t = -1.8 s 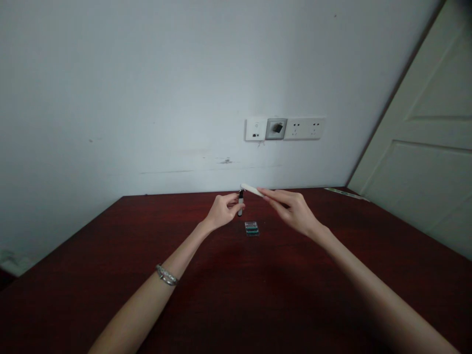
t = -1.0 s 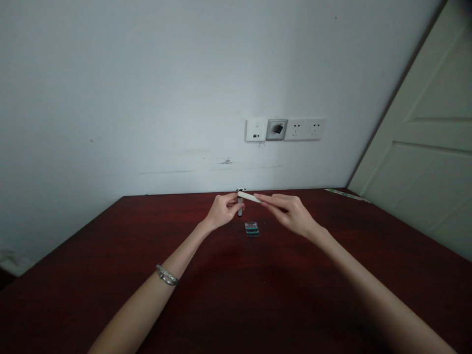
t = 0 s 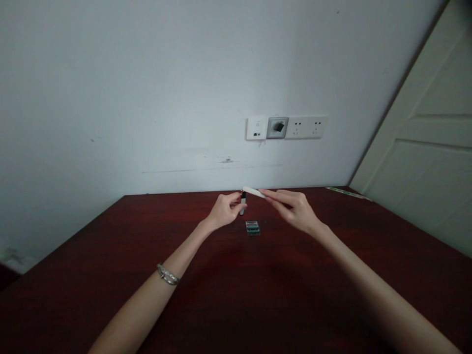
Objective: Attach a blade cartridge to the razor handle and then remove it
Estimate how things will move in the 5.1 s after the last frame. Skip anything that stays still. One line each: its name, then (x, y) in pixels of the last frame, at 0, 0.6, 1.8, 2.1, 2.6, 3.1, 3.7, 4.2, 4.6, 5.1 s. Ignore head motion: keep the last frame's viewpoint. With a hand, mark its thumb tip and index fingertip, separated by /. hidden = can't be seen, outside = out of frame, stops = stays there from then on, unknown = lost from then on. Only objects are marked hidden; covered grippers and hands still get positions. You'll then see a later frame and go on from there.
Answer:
white toothbrush: (261, 195) (262, 195) (264, 194) (267, 192) (263, 195) (259, 200) (263, 194) (262, 200) (267, 197) (275, 211)
right hand: (271, 201)/(260, 191) (270, 202)/(260, 191) (272, 201)/(262, 191) (276, 199)/(267, 190) (270, 201)/(260, 192) (268, 204)/(257, 195) (271, 201)/(261, 191) (272, 204)/(260, 194) (275, 202)/(264, 192) (276, 212)/(275, 216)

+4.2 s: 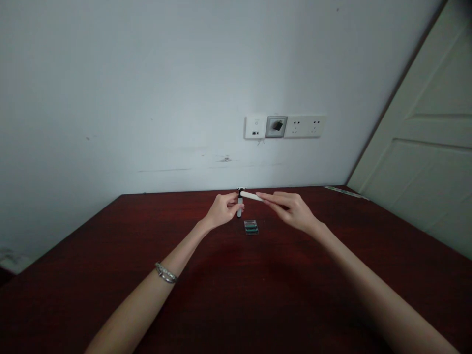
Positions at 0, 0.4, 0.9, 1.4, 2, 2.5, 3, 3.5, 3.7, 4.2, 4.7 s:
white toothbrush: (259, 199) (264, 196) (272, 210) (278, 230) (275, 232) stops
right hand: (269, 203)/(258, 192) (273, 200)/(262, 191) (274, 211)/(273, 215) (274, 223)/(273, 223) (270, 225)/(271, 225) (263, 219)/(262, 220) (255, 225)/(252, 226) stops

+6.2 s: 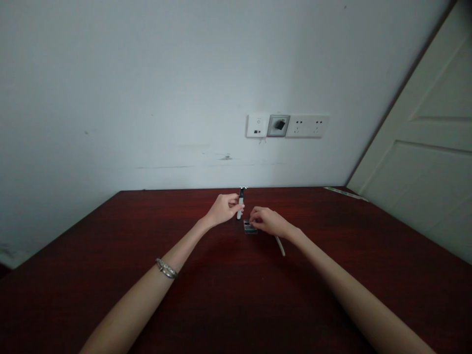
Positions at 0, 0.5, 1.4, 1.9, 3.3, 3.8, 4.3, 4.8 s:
black and green blade cartridge: (249, 223) (252, 213) (256, 200) (257, 198) (258, 193) (259, 187) (261, 184) (260, 181)
left hand: (245, 207)/(243, 207) (245, 207)/(243, 207) (247, 204)/(244, 204) (248, 205)/(247, 204) (251, 207)/(246, 205) (253, 210)/(246, 207) (255, 208)/(247, 207) (255, 203)/(249, 200)
right hand: (253, 223)/(251, 226) (256, 213)/(253, 216) (258, 203)/(255, 202) (260, 202)/(256, 200) (264, 195)/(260, 194) (267, 190)/(264, 189) (268, 187)/(263, 186) (266, 185)/(263, 182)

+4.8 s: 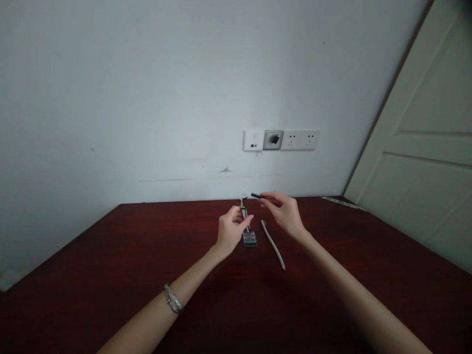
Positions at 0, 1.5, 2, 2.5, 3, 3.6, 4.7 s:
black and green blade cartridge: (257, 196) (252, 199) (250, 199) (251, 196) (250, 197) stops
left hand: (252, 216)/(247, 213) (252, 216)/(247, 223) (253, 219)/(249, 225) (253, 219)/(250, 223) (253, 218)/(250, 223) (247, 213)/(253, 219) (247, 210)/(252, 226)

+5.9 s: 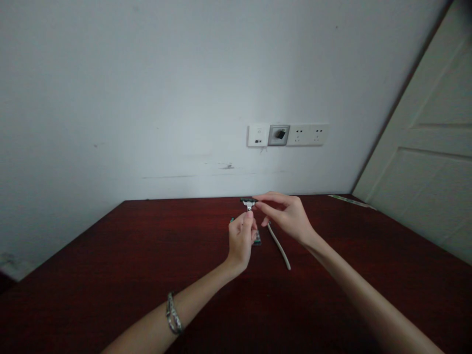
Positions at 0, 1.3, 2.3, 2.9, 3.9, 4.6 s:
grey and black razor handle: (249, 213) (250, 215) (249, 215) (249, 214) (244, 210) (236, 201)
black and green blade cartridge: (249, 200) (249, 201) (250, 201) (249, 200) (245, 195) (232, 179)
left hand: (250, 211)/(254, 229) (252, 213)/(255, 231) (251, 213)/(254, 230) (251, 213)/(253, 228) (249, 209)/(250, 222) (238, 193)/(244, 197)

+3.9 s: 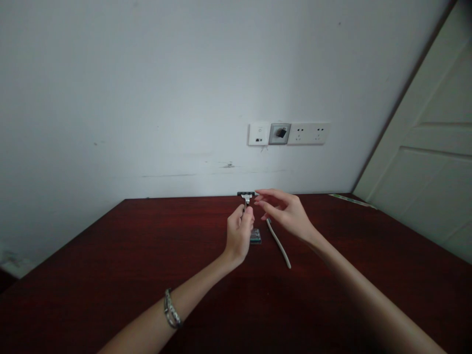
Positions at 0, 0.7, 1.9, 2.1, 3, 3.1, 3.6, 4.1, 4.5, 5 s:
grey and black razor handle: (246, 208) (237, 199) (241, 204) (243, 204) (240, 207) (240, 209) (236, 218) (229, 250) (232, 248) (233, 247)
black and green blade cartridge: (246, 194) (233, 177) (241, 182) (243, 181) (240, 184) (240, 186) (237, 196) (228, 232) (230, 231) (231, 230)
left hand: (250, 207)/(251, 221) (239, 192)/(245, 195) (247, 198)/(247, 196) (246, 197)/(245, 195) (244, 200)/(241, 201) (243, 201)/(241, 201) (238, 206)/(237, 212) (211, 204)/(209, 208) (211, 206)/(210, 210) (210, 208)/(210, 212)
right hand: (261, 204)/(254, 193) (253, 209)/(252, 205) (242, 216)/(240, 212) (243, 214)/(239, 211) (239, 216)/(244, 219) (238, 216)/(244, 222) (235, 225)/(240, 232) (229, 260)/(234, 265) (232, 255)/(235, 259) (231, 255)/(236, 260)

